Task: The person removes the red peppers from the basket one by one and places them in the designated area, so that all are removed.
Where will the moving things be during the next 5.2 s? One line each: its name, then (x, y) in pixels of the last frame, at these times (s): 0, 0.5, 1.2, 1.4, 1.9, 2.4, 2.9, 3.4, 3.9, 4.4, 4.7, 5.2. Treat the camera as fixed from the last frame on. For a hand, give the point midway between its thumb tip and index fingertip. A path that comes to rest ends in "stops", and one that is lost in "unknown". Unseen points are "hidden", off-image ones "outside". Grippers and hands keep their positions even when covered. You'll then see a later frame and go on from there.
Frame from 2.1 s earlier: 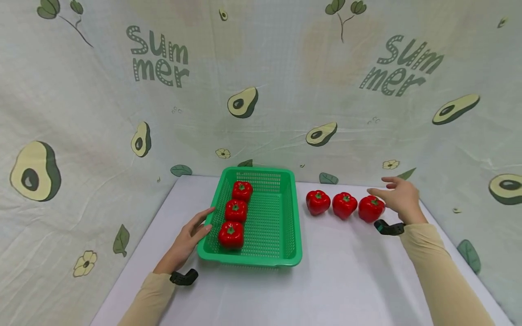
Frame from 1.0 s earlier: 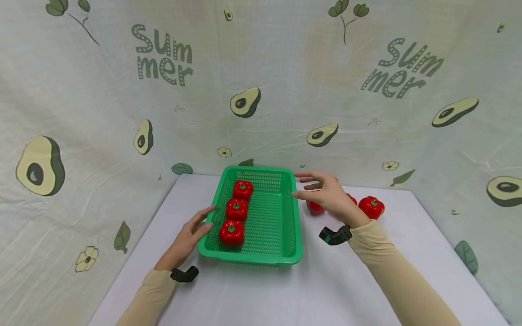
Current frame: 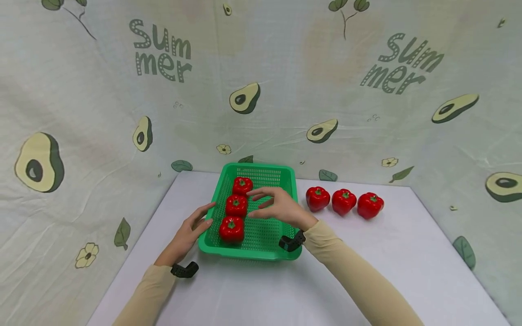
red bell pepper: (232, 229) (232, 229) (232, 229) (231, 229) (231, 229) (231, 230) (234, 229) (239, 222) (254, 208) (267, 202) (279, 199) (300, 196)
right hand: (249, 207) (239, 218) (233, 227) (232, 227) (231, 229) (229, 231) (232, 230) (238, 223) (255, 208) (270, 201) (283, 196) (306, 193)

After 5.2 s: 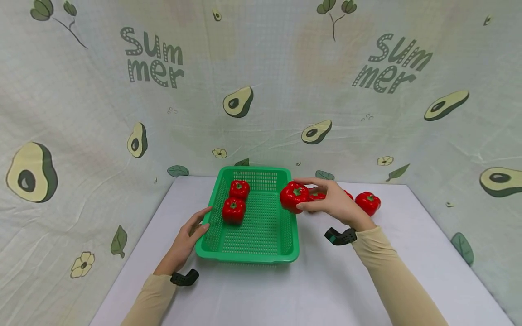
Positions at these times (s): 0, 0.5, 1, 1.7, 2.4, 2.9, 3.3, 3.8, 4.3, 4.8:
red bell pepper: (294, 197) (312, 198) (321, 212) (319, 222) stops
right hand: (300, 195) (318, 195) (327, 210) (324, 220) (322, 221) (323, 221) (329, 213) (304, 199) (273, 194) (249, 191)

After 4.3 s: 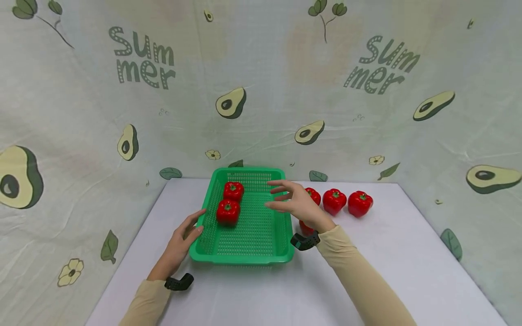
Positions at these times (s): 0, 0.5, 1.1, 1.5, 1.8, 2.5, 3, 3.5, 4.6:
red bell pepper: (228, 212) (228, 212) (228, 212) (228, 212) (228, 212) (227, 213) (227, 212) (229, 212) (235, 200)
right hand: (268, 194) (244, 192) (234, 201) (230, 205) (227, 205) (223, 207) (222, 208) (223, 207) (230, 193)

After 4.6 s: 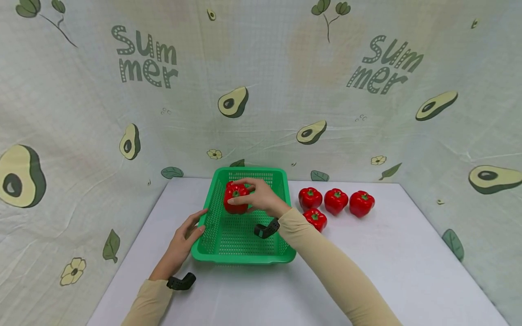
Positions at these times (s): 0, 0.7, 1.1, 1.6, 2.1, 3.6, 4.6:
red bell pepper: (237, 199) (253, 193) (264, 190) (282, 184) (305, 184) (345, 211) (342, 222)
right hand: (232, 193) (249, 187) (261, 182) (281, 176) (307, 177) (349, 204) (347, 214)

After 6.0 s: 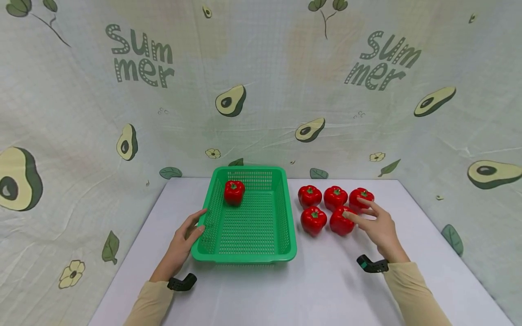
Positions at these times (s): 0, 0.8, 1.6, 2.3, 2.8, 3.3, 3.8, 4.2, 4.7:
right hand: (358, 207) (334, 189) (287, 181) (256, 173) (245, 176) (236, 183) (233, 184) stops

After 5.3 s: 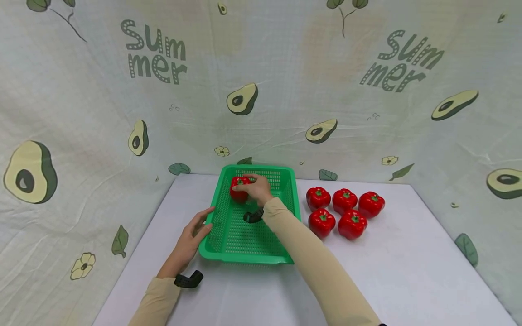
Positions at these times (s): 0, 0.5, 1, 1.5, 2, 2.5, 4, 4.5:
red bell pepper: (240, 189) (241, 184) (258, 180) (292, 181) (319, 182) (347, 184) (388, 222) (385, 230)
right hand: (239, 182) (240, 176) (256, 170) (293, 171) (322, 172) (353, 173) (399, 215) (395, 223)

